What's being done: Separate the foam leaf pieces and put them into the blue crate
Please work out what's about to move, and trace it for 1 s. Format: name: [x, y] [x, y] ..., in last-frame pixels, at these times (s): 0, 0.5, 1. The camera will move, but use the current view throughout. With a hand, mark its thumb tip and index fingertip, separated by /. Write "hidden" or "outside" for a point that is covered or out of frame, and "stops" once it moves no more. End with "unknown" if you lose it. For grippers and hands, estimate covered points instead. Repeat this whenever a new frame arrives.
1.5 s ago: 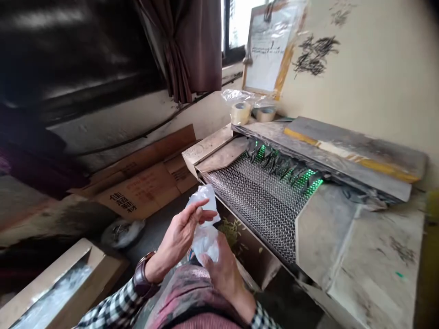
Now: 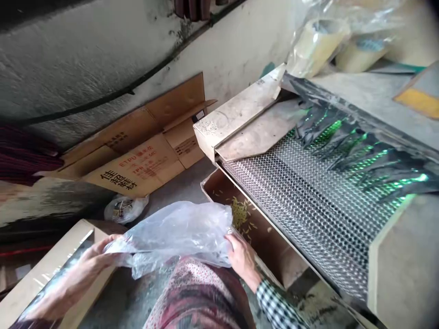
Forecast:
translucent plastic bag: [177, 237] [170, 237] [148, 224]
right hand: [234, 245]/[226, 234] [228, 210]/[225, 203] [191, 226]/[192, 211]

